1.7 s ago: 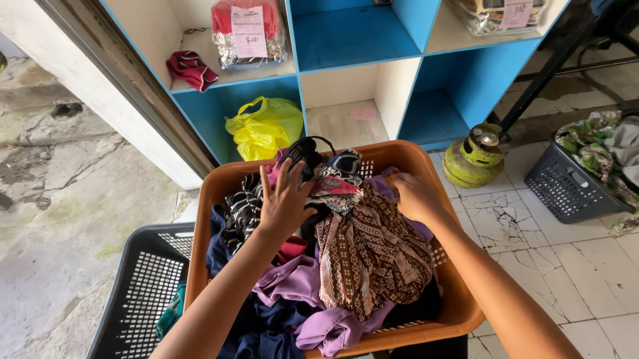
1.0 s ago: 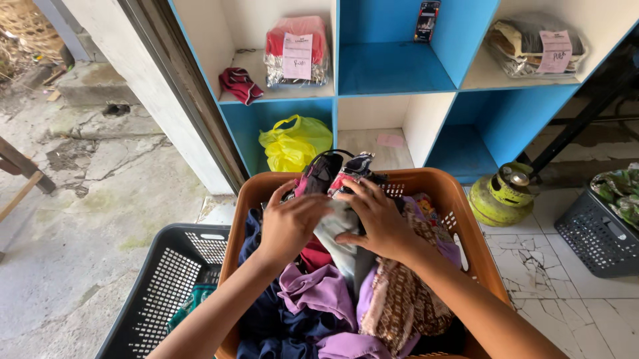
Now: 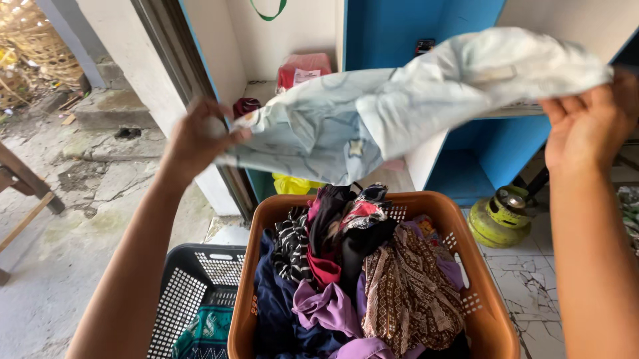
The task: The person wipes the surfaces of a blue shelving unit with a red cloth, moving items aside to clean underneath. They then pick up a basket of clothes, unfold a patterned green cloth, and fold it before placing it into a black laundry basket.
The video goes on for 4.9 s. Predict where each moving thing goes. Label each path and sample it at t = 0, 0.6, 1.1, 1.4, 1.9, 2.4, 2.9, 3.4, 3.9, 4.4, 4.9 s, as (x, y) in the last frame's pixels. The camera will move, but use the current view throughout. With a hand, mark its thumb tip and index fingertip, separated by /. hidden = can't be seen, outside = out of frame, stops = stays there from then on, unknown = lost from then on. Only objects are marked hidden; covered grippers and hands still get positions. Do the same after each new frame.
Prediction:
light blue cartoon-print shirt: (399, 105) (379, 250) (363, 154) (395, 180) (422, 179) (399, 211) (365, 206) (378, 166) (368, 251) (365, 236) (371, 230)
left hand: (248, 140)/(229, 120) (302, 199)/(306, 191) (232, 123)/(229, 126) (258, 187)/(245, 190) (383, 234)/(370, 193) (331, 210)/(329, 183) (278, 190)/(288, 174) (167, 127)/(182, 116) (313, 202)/(290, 172) (393, 309)/(387, 266) (359, 222)/(362, 207)
right hand: (593, 84)/(600, 76) (351, 241)/(360, 216) (520, 52)/(517, 44) (526, 89)/(519, 79) (499, 87)/(497, 82) (503, 140)/(524, 129) (431, 177)/(420, 162) (582, 155)/(586, 142) (421, 217)/(421, 191) (400, 269)/(404, 270) (378, 260)/(391, 241)

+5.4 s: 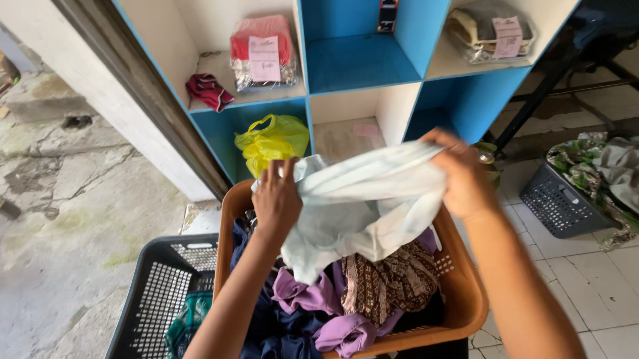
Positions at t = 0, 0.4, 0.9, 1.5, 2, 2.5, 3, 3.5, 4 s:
light blue cartoon-print shirt: (354, 204) (353, 203) (358, 207) (339, 195) (336, 193) (353, 205) (322, 202) (339, 212) (330, 211)
left hand: (287, 186)/(294, 159) (293, 165)/(310, 163) (315, 188)/(300, 172) (314, 138)/(326, 129) (283, 167)/(287, 142) (341, 193)/(308, 165) (230, 133)/(228, 126) (321, 181)/(314, 166) (342, 165)/(325, 172)
right hand: (434, 158)/(426, 149) (369, 172)/(377, 111) (399, 141)/(384, 134) (338, 195)/(326, 175) (385, 143)/(378, 131) (348, 148)/(356, 126) (352, 180)/(358, 168) (368, 179)/(372, 185) (353, 183)/(362, 169)

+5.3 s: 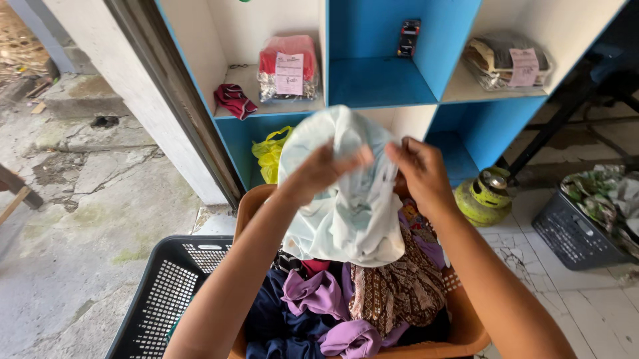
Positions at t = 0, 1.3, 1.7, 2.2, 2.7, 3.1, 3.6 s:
light blue cartoon-print shirt: (341, 194) (376, 190) (346, 126) (321, 209) (329, 217) (334, 219) (345, 121)
left hand: (361, 153)/(353, 140) (282, 203)/(266, 175) (253, 100)/(216, 53) (287, 248)/(281, 233) (288, 214)/(283, 199) (250, 206)/(254, 198) (237, 65)/(234, 32)
right hand: (391, 152)/(389, 165) (510, 95)/(495, 90) (598, 76)/(595, 69) (382, 224)/(386, 203) (377, 187)/(377, 192) (418, 203)/(413, 192) (462, 63)/(463, 39)

